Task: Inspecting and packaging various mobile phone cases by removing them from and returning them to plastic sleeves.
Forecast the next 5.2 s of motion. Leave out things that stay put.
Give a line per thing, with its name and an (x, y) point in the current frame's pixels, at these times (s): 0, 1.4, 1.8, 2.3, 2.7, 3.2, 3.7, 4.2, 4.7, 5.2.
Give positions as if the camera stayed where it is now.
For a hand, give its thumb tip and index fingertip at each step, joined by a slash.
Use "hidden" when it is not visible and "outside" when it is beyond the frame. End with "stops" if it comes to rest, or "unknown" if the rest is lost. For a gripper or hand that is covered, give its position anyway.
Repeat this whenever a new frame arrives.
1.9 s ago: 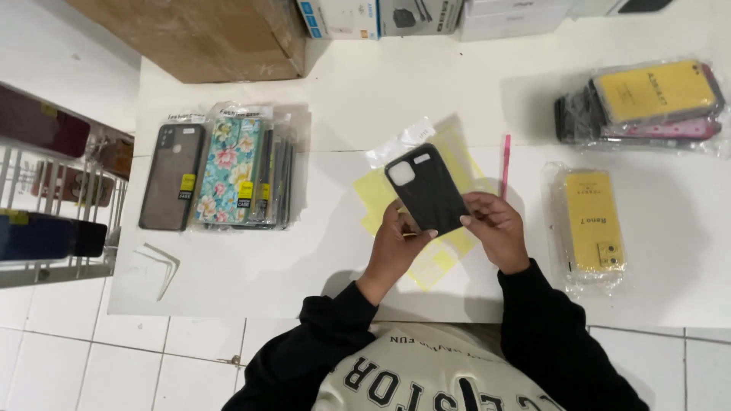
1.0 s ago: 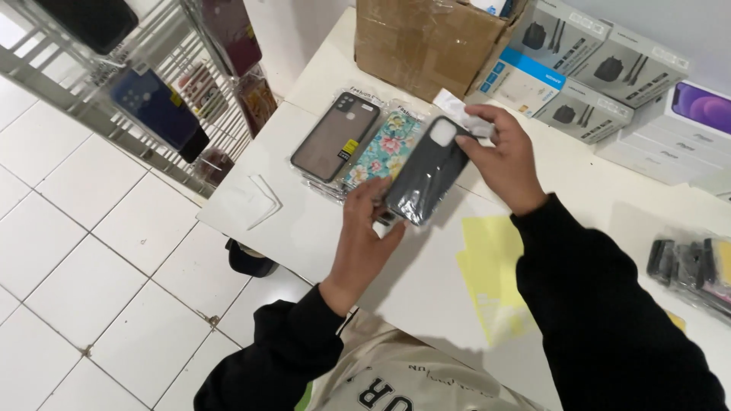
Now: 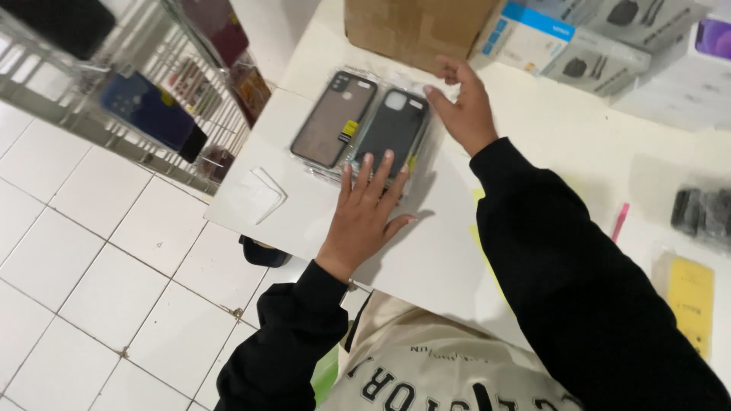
clear Reno 7 case with yellow insert: (691, 306) (691, 306) (691, 306) (716, 318) (712, 314) (602, 240) (553, 206) stops
clear plastic sleeve: (689, 308) (689, 308) (689, 308) (710, 320) (709, 317) (606, 240) (559, 202) stops
left hand: (417, 217)/(408, 170) (529, 272)/(542, 239) (723, 296)/(688, 253) outside/(712, 266) (726, 280)/(702, 265) (555, 251)/(545, 234) (512, 244)/(525, 228) (520, 245)/(516, 231) (515, 243)/(511, 231) (515, 237)/(514, 234)
right hand: (428, 87)/(438, 60) (577, 290)/(600, 270) (671, 340)/outside (655, 344)/(713, 343) (671, 355)/outside (614, 274)/(613, 266) (581, 209)/(563, 206) (562, 208)/(557, 197) stops

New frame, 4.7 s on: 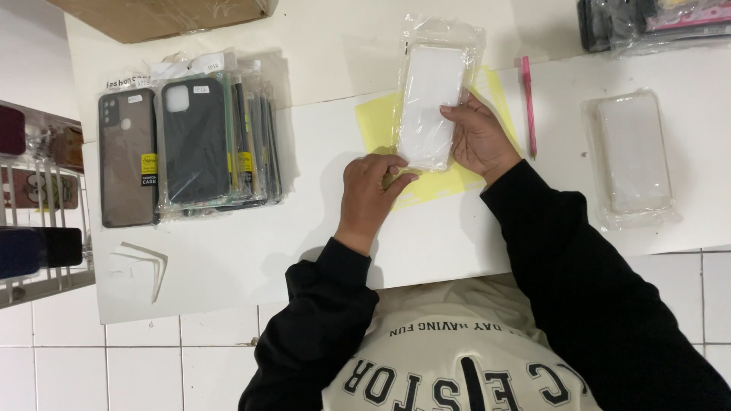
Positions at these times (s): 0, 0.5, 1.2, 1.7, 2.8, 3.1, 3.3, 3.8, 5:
left hand: (414, 175)/(404, 164) (408, 170)/(404, 168) (425, 177)/(422, 154) (424, 182)/(423, 178) (420, 178)/(415, 157) (418, 179)/(413, 157) (424, 191)/(429, 179) (408, 173)/(413, 174) (407, 162)/(404, 162)
right hand: (444, 108)/(439, 91) (446, 103)/(437, 91) (440, 110)/(435, 93) (439, 111)/(435, 91) (443, 109)/(443, 92) (442, 107)/(441, 92) (450, 102)/(454, 105) (454, 99)/(448, 93) (474, 96)/(455, 91)

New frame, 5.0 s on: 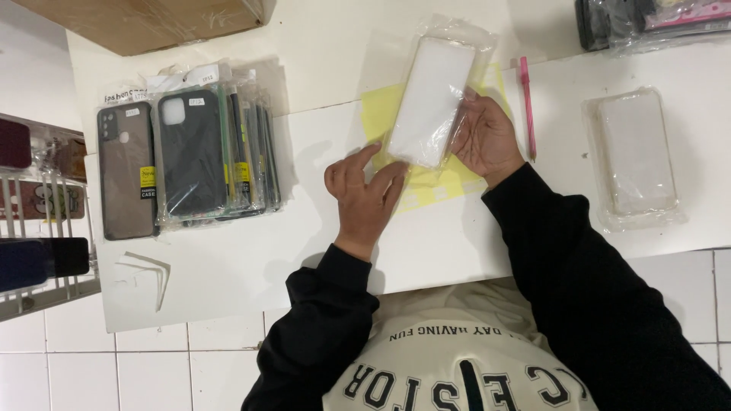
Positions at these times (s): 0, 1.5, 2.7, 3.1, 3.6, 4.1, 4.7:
clear Reno 7 case with yellow insert: (432, 103) (343, 102) (390, 124) (382, 125) (382, 122) (375, 129) (378, 128)
clear plastic sleeve: (437, 97) (446, 139) (398, 182) stops
left hand: (403, 168)/(400, 168) (362, 164)/(318, 132) (375, 158)/(352, 129) (375, 162)/(364, 140) (385, 169)/(369, 148) (375, 162)/(356, 145) (377, 163)/(360, 146)
right hand: (471, 98)/(451, 94) (472, 91)/(468, 91) (424, 143)/(407, 114) (414, 134)/(407, 120) (394, 173)/(403, 124) (433, 128)/(428, 120) (415, 139)/(416, 122)

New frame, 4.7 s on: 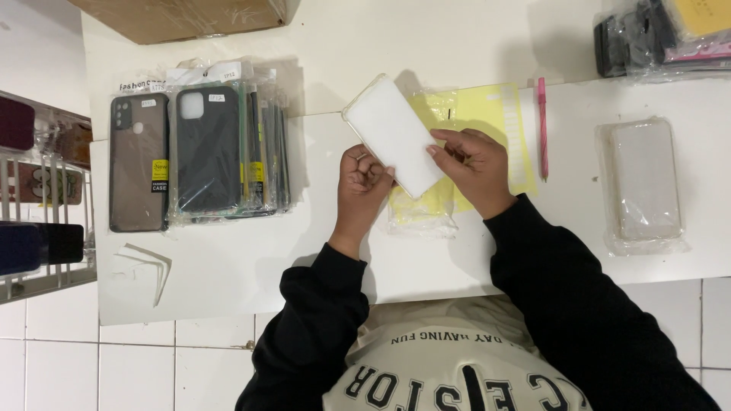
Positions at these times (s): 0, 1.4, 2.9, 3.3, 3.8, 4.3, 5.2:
pink pen: (543, 129) (543, 129) (523, 132) (543, 128) (544, 123) (539, 121) (537, 122)
left hand: (391, 170)/(375, 152) (390, 171)/(379, 142) stops
right hand: (431, 149)/(434, 133) (436, 158)/(450, 115) (493, 100)/(495, 121) (500, 117)/(517, 134) (502, 126)/(510, 144) (497, 128)/(504, 145) (498, 131)/(505, 148)

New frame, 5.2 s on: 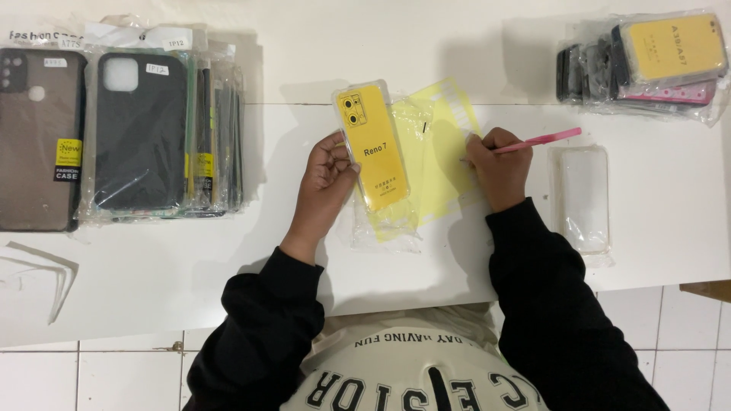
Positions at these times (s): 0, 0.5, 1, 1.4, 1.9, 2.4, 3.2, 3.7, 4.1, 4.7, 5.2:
pink pen: (525, 144) (525, 144) (526, 144) (527, 143) (549, 137) (547, 129) (541, 131) (594, 109) (582, 199) outside outside
right hand: (468, 141)/(474, 159) (469, 142)/(475, 159) (473, 142)/(478, 158) (476, 142)/(482, 158) (482, 117)/(502, 138) (479, 129)/(485, 150) (481, 137)/(485, 153) (507, 115)/(529, 104) (514, 176)/(524, 174) (490, 164)/(497, 154) (474, 166)/(475, 158)

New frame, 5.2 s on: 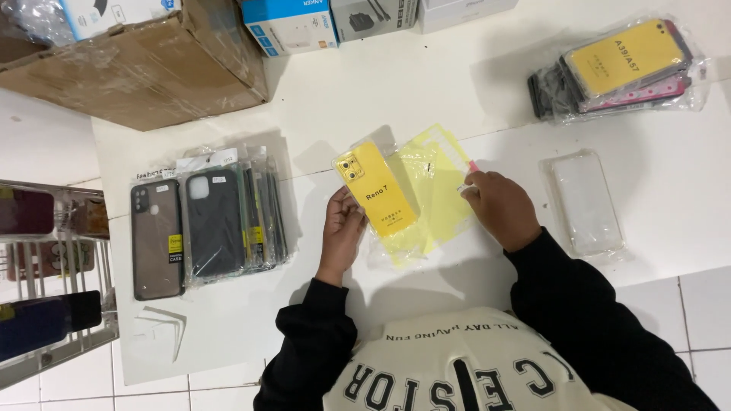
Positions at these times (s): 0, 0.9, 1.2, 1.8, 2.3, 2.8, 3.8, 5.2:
small white label sticker: (464, 188) (464, 187) (461, 189) (466, 187) (468, 185) (468, 185) (435, 179) (365, 154)
right hand: (469, 191)/(470, 184) (466, 195)/(467, 183) (465, 195)/(466, 189) (463, 194)/(464, 188) (464, 194)/(465, 186) (465, 195)/(468, 185) (437, 183)/(442, 174) (362, 158)/(373, 152)

